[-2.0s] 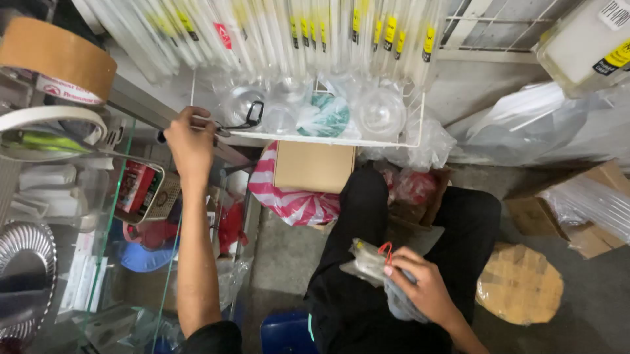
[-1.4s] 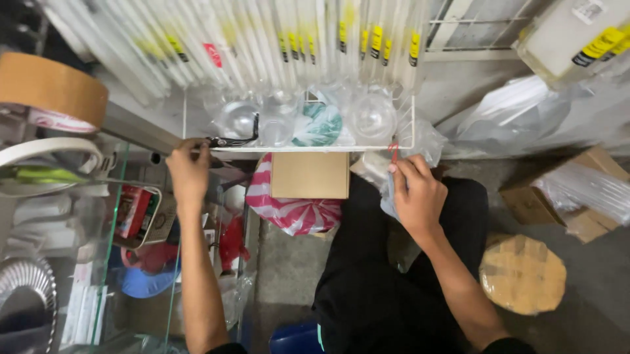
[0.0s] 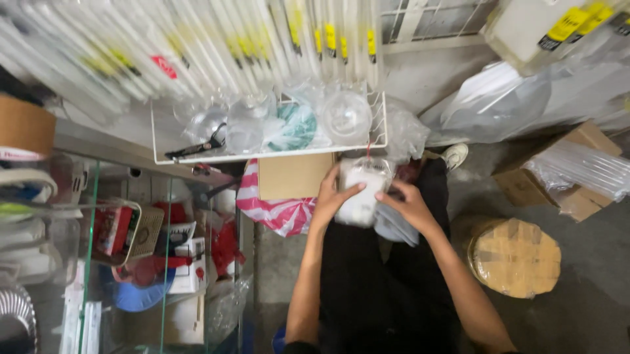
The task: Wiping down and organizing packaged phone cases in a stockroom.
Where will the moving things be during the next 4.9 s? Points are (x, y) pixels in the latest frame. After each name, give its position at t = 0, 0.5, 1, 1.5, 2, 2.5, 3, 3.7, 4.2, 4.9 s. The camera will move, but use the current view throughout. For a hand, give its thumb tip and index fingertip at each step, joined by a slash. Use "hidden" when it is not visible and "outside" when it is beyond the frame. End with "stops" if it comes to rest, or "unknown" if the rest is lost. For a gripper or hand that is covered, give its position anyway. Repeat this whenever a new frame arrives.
gray-blue cleaning cloth: (396, 226) (413, 218) (418, 234) (366, 189) (403, 212) (416, 238) (465, 286) (462, 307) (487, 308) (549, 291)
stack of packaged phone cases: (360, 193) (368, 187) (372, 206) (373, 182) (362, 179) (372, 215) (452, 239) (480, 291) (509, 287) (534, 279)
left hand: (367, 187)/(350, 163) (372, 189)/(359, 170) (363, 161)/(368, 156) (367, 162)/(367, 158) (362, 166)/(363, 162) (355, 158)/(358, 155) (349, 175)/(353, 172) (471, 283)/(472, 283) unknown
right hand: (377, 198)/(379, 186) (403, 186)/(409, 175) (390, 206)/(385, 200) (366, 160)/(367, 156) (374, 191)/(380, 152) (382, 216)/(372, 191) (468, 247)/(466, 236) (482, 291)/(484, 305) (506, 289)/(499, 294) (611, 291)/(597, 287)

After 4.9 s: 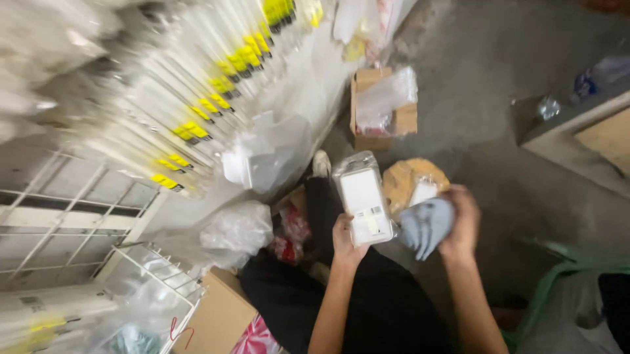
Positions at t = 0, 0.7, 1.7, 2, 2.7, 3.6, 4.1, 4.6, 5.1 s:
gray-blue cleaning cloth: (426, 225) (356, 242) (362, 239) (341, 268) (336, 255) (358, 217) (334, 271) (335, 267) (365, 209)
packaged clear phone case: (363, 201) (356, 181) (368, 205) (343, 204) (358, 213) (344, 210) (332, 208) (332, 209) (347, 220)
left hand: (350, 216)/(358, 207) (350, 212)/(360, 202) (353, 242)/(361, 219) (344, 236)/(346, 217) (352, 248)/(353, 228) (345, 241)/(341, 221) (320, 244)/(319, 219) (318, 241)/(327, 213) (341, 236)/(343, 220)
right hand: (450, 188)/(444, 191) (349, 234)/(361, 217) (357, 228)/(367, 221) (337, 249)/(349, 228) (341, 233)/(356, 193) (361, 222)/(373, 196) (343, 256)/(351, 235) (336, 260)/(344, 225) (356, 217)/(356, 198)

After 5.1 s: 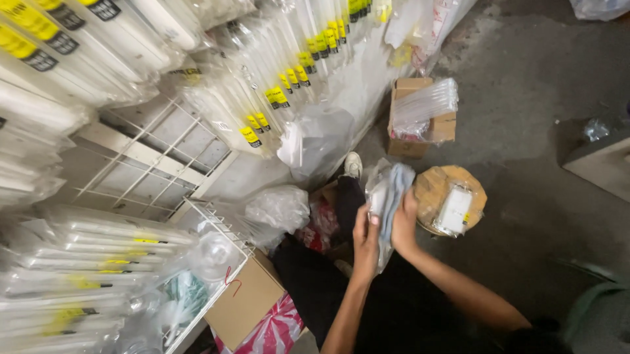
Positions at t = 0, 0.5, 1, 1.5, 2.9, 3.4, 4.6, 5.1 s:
gray-blue cleaning cloth: (397, 197) (371, 201) (382, 241) (372, 240) (354, 253) (362, 200) (367, 238) (356, 253)
packaged clear phone case: (380, 202) (375, 215) (355, 203) (363, 208) (359, 220) (364, 242) (358, 244) (369, 199)
left hand: (373, 215)/(375, 202) (380, 227)/(381, 212) (352, 213)/(343, 201) (358, 227)/(364, 206) (339, 227)/(347, 214) (342, 228)/(348, 209) (356, 233)/(353, 195) (366, 221)/(364, 210)
right hand: (388, 202)/(389, 185) (373, 200)/(376, 186) (393, 232)/(396, 227) (379, 234)/(379, 209) (354, 254)/(346, 231) (356, 208)/(361, 175) (374, 250)/(369, 222) (350, 257)/(343, 228)

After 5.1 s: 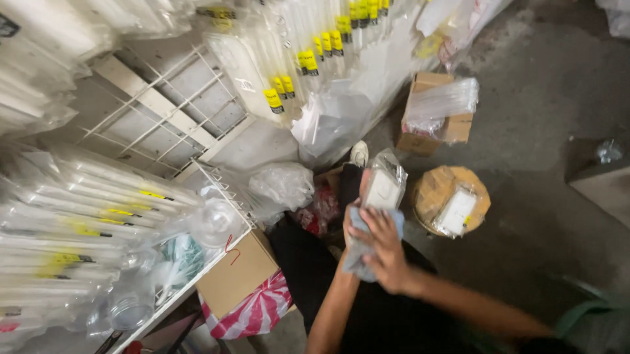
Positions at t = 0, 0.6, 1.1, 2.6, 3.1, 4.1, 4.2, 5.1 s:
gray-blue cleaning cloth: (366, 244) (382, 179) (400, 214) (377, 185) (378, 181) (417, 189) (398, 185) (320, 281)
packaged clear phone case: (381, 192) (394, 235) (396, 230) (380, 239) (387, 236) (400, 250) (412, 254) (265, 292)
left hand: (375, 213)/(374, 203) (393, 223)/(385, 186) (394, 217)/(389, 181) (367, 224)/(371, 209) (408, 245)/(376, 191) (397, 230)/(395, 198) (415, 252)/(404, 209) (261, 284)/(235, 279)
right hand: (359, 247)/(356, 217) (402, 193)/(393, 187) (398, 228)/(394, 211) (379, 197)/(382, 173) (394, 184)/(379, 184) (414, 217)/(414, 200) (421, 191)/(420, 177) (293, 273)/(292, 266)

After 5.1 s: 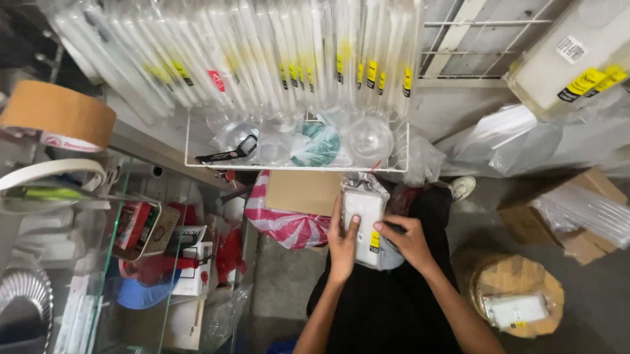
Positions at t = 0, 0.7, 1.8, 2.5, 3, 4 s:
gray-blue cleaning cloth: (391, 254) (430, 272) (531, 342) (513, 291) (468, 272) (508, 241)
stack of packaged phone cases: (517, 311) (517, 311) (523, 342) (518, 319) stops
packaged clear phone case: (363, 222) (400, 183) stops
packaged clear phone case: hidden hidden hidden (476, 269) (486, 232) (477, 252)
left hand: (359, 214)/(341, 192) (394, 257)/(392, 241) (478, 322)/(483, 319) (480, 244)/(476, 253) (480, 219)/(493, 235) (493, 246)/(494, 237)
right hand: (376, 229)/(376, 223) (442, 269)/(444, 262) (511, 330)/outside (560, 308)/(540, 287) (476, 257)/(503, 232) (534, 225)/(542, 202)

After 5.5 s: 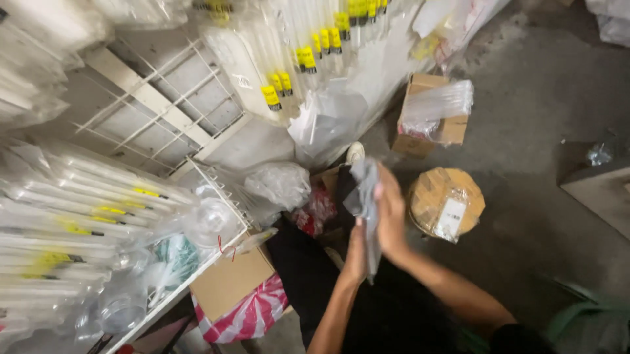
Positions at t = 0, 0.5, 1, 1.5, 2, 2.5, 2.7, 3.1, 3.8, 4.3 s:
gray-blue cleaning cloth: (365, 202) (363, 201) (379, 244) (390, 201) (395, 204) (378, 244) (372, 233) (354, 239) (323, 255) (345, 244)
packaged clear phone case: (368, 231) (363, 211) (369, 209) (374, 217) (380, 217) (363, 205) (366, 218) (350, 216) (322, 237) (357, 264)
left hand: (369, 211)/(379, 206) (362, 213)/(366, 198) (357, 222)/(372, 209) (370, 234)/(383, 195) (377, 229)/(384, 197) (364, 224)/(365, 185) (341, 215)/(368, 203) (339, 220)/(346, 200) (314, 245)/(329, 227) (350, 259)/(368, 241)
right hand: (372, 189)/(367, 167) (378, 188)/(370, 169) (373, 231)/(387, 202) (396, 194)/(397, 165) (395, 199)/(401, 170) (379, 233)/(381, 197) (374, 223)/(387, 177) (353, 223)/(353, 189) (314, 242)/(307, 205) (340, 237)/(328, 206)

